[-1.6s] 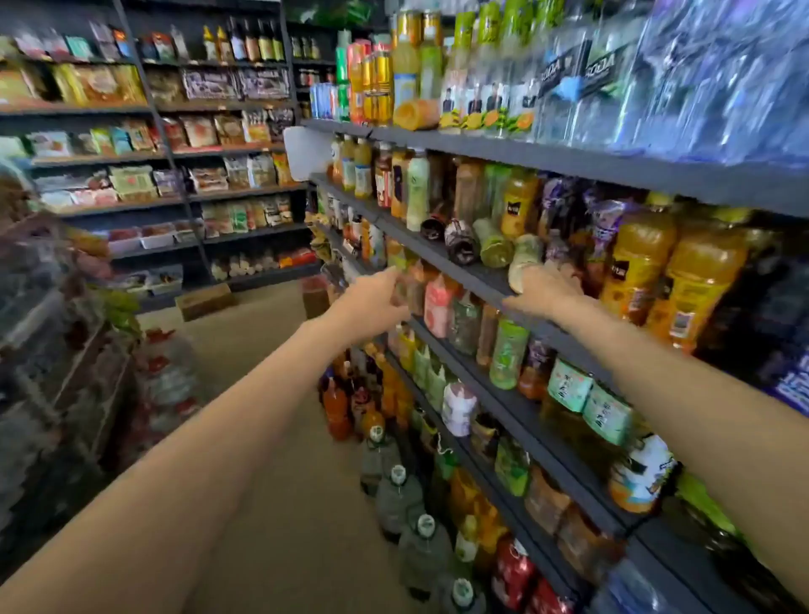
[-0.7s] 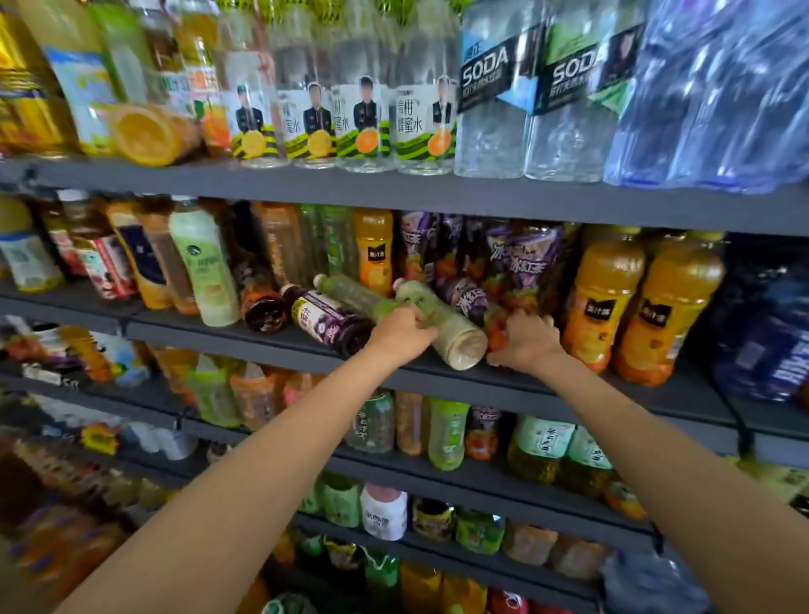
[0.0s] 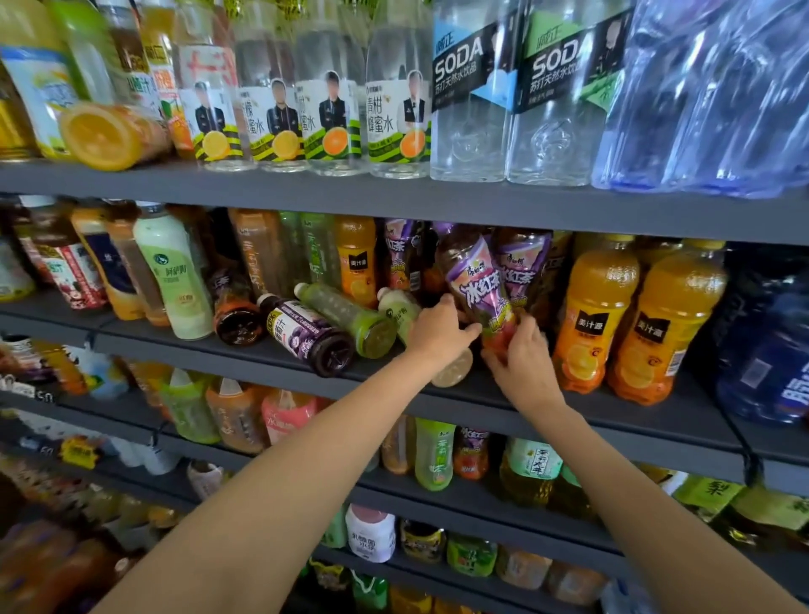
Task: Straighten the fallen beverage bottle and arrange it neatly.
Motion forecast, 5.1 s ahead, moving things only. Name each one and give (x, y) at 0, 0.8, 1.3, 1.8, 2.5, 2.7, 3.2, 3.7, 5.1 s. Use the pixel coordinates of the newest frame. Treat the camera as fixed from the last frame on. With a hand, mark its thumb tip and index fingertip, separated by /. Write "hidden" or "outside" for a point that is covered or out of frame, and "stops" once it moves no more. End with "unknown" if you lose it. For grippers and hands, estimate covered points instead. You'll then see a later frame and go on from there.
purple-label iced tea bottle: (478, 285) (521, 296) (514, 309) stops
pale green drink bottle: (417, 329) (417, 329) (415, 327) (422, 286) (410, 289) (389, 280) stops
bright green tea bottle: (346, 318) (346, 318) (346, 318) (346, 318) (346, 318) (325, 304) (349, 306) (381, 276) (316, 290)
dark grape juice bottle: (306, 334) (306, 334) (285, 324) (292, 325) (301, 335) (300, 335) (297, 336) (307, 333) (294, 285)
left hand: (480, 322)/(455, 309) (459, 321)/(455, 297) (345, 333)/(347, 309) (362, 336)/(366, 312) (305, 322)/(307, 302) (283, 333)/(286, 313) (255, 330)/(269, 305) (284, 327)/(301, 299) (229, 329)/(245, 295)
right hand: (484, 350)/(511, 319) (492, 345)/(535, 323) (403, 348)/(436, 316) (394, 320)/(442, 297) (401, 325)/(427, 306) (318, 314)/(329, 303) (340, 319)/(352, 302) (342, 300)/(379, 275) (267, 295)/(307, 277)

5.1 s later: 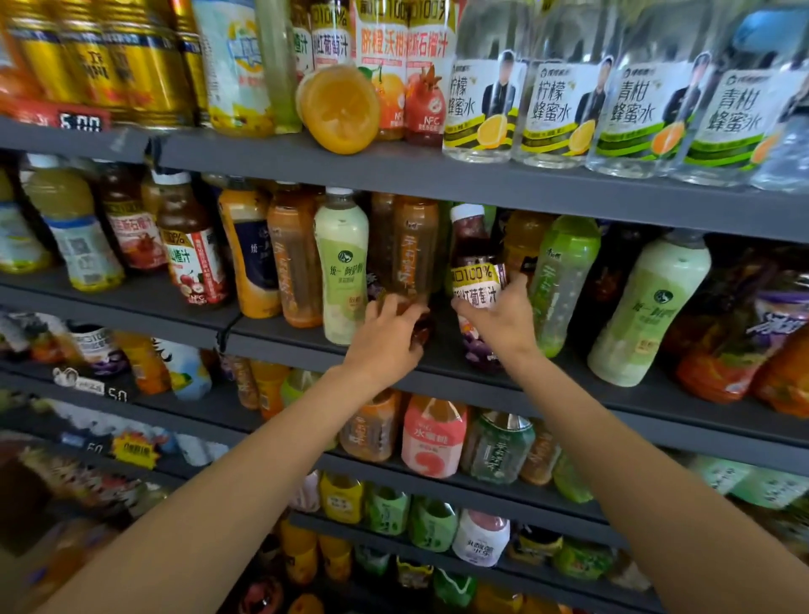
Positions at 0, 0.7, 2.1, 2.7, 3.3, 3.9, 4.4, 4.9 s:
purple-label iced tea bottle: (415, 323) (391, 315) (420, 274) (394, 279) (394, 279) (394, 279) hidden hidden
orange juice bottle with white cap: (338, 108) (338, 108) (338, 108) (338, 108) (334, 94) (363, 14) hidden hidden
left hand: (416, 338)/(425, 298) (349, 332)/(351, 296) (319, 338)/(352, 294) (255, 109)/(260, 75) (270, 77)/(277, 88) (283, 49)/(311, 90) (2, 232)/(11, 208) outside
right hand: (454, 300)/(494, 281) (382, 306)/(400, 276) (381, 314)/(420, 299) (375, 152)/(377, 181) (301, 98)/(362, 71) (320, 100)/(399, 58) outside outside

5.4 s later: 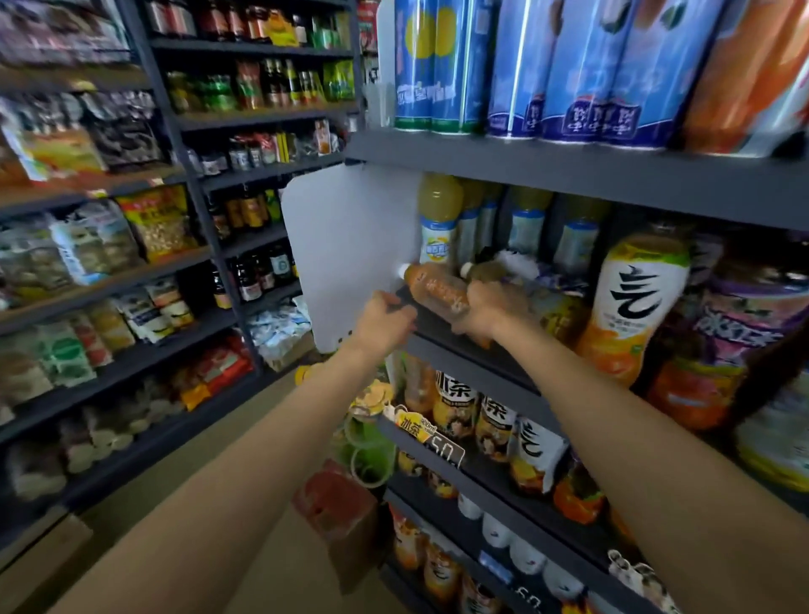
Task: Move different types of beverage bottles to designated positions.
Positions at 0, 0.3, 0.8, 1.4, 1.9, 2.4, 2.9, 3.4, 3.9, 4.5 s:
amber tea bottle: (442, 294) (435, 270) (424, 243) (414, 234) (409, 240) stops
yellow drink bottle with blue label: (537, 301) (537, 301) (537, 301) (509, 293) (486, 264) (464, 251) (463, 249) (462, 248) (461, 248) (456, 253)
white and purple drink bottle: (533, 270) (533, 270) (533, 270) (533, 270) (530, 273) (525, 277) (519, 286) (518, 272) (537, 268) (516, 272)
left hand: (410, 307)/(399, 305) (474, 279)/(459, 280) (452, 263)/(419, 247) (425, 268)/(404, 241) (471, 327)/(454, 262) (470, 288)/(454, 250) (475, 287)/(451, 254) (475, 287)/(452, 252) (474, 289)/(453, 250) (572, 338)/(585, 313)
right hand: (450, 322)/(474, 291) (445, 306)/(481, 281) (408, 304)/(452, 262) (494, 315)/(516, 276) (472, 267)/(511, 245) (518, 294)/(539, 267) (502, 310)/(547, 280) (495, 299)/(546, 305) (499, 302)/(547, 300) (678, 320)/(683, 292)

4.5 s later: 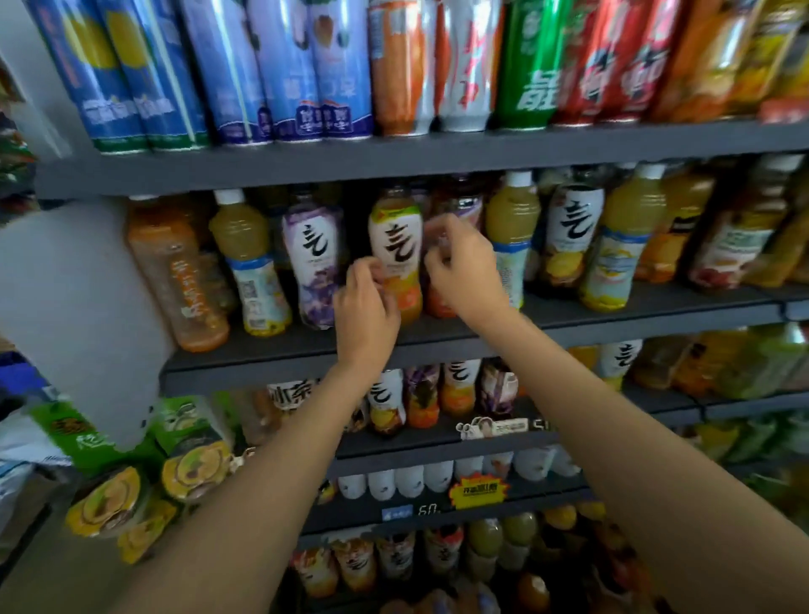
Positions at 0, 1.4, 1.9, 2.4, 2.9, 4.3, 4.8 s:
pale green drink bottle: hidden outside outside outside outside outside (808, 257)
left hand: (380, 291)/(379, 268) outside outside outside outside outside outside/(777, 237)
right hand: (434, 246)/(428, 228) outside outside outside outside outside outside

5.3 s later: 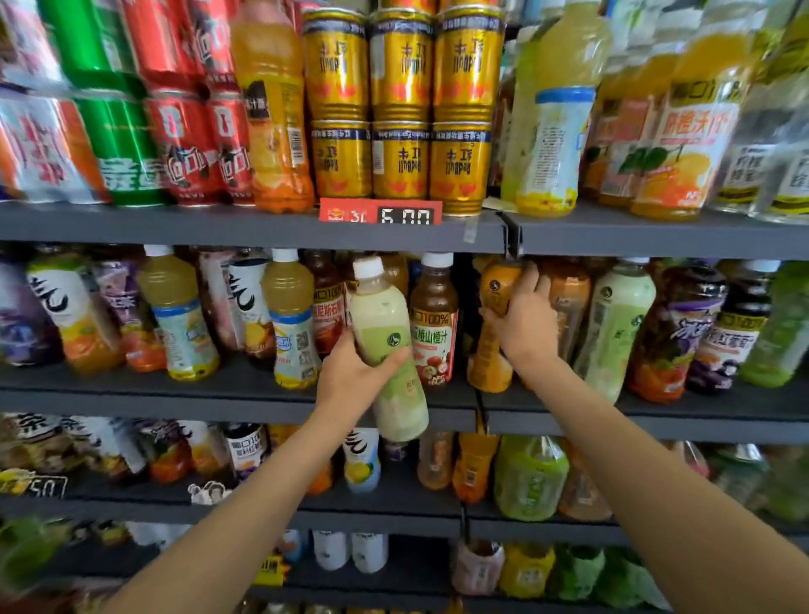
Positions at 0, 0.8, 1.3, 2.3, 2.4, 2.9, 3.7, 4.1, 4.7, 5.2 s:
pale green drink bottle: (386, 349) (396, 328) (449, 313) (507, 313) stops
brown hawthorn juice bottle: (434, 319) (471, 338) (502, 344) (544, 243) (580, 183) (769, 91) (646, 110) (668, 116) (631, 118) (616, 116)
yellow drink bottle with blue label: (560, 111) (560, 111) (560, 111) (560, 111) (560, 111) (558, 108) (544, 115) (545, 114) (537, 117) (524, 119)
left hand: (410, 348)/(379, 331) (417, 325)/(389, 311) (466, 307)/(436, 290) (521, 324)/(494, 248) (553, 278)/(523, 199) (594, 140)/(565, 90) (589, 150)/(553, 77) (578, 146)/(540, 75) (571, 149)/(535, 77) (566, 149)/(527, 73)
right hand: (483, 305)/(529, 263) (443, 359)/(491, 334) (473, 361)/(521, 336) (493, 289)/(552, 247) (516, 232)/(585, 195) (717, 97)/(783, 87) (610, 157)/(667, 125) (636, 151)/(710, 110) (601, 158)/(647, 134) (590, 151)/(650, 119)

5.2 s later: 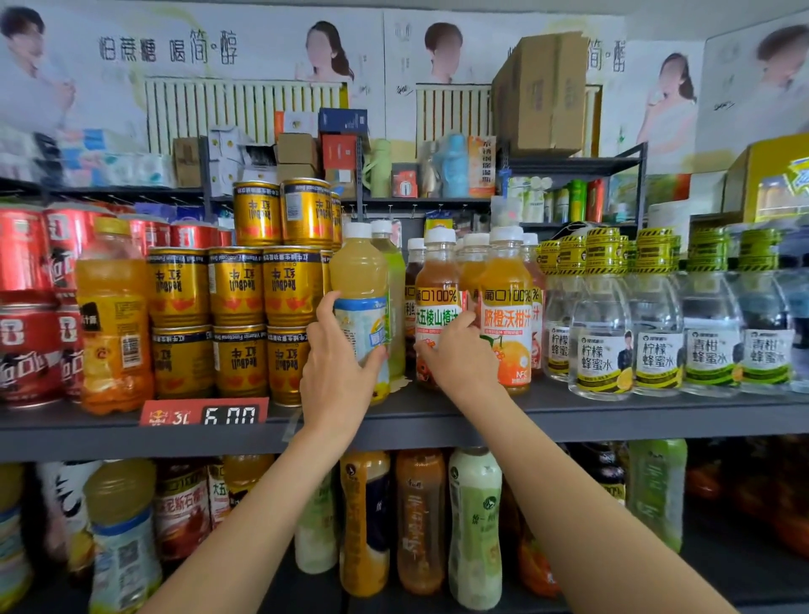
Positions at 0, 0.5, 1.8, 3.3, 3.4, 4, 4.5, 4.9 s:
brown hawthorn juice bottle: (439, 308) (436, 312) (419, 299) stops
yellow drink bottle with blue label: (360, 313) (368, 312) (334, 317) (380, 312) (385, 311) stops
lime-green jasmine drink bottle: (392, 297) (392, 297) (375, 298) (434, 309) (439, 309) (450, 308) stops
left hand: (383, 344)/(336, 289) (389, 342)/(333, 291) (362, 345)/(320, 308) (399, 343)/(367, 305) (401, 342)/(368, 301) (401, 341)/(374, 303) (402, 339)/(366, 307) (387, 355)/(357, 321)
right hand: (417, 338)/(467, 310) (414, 349)/(446, 330) (355, 304)/(381, 284) (413, 302)/(438, 294) (418, 302)/(441, 293) (426, 305)/(455, 290) (417, 333)/(460, 305) (419, 330)/(463, 310)

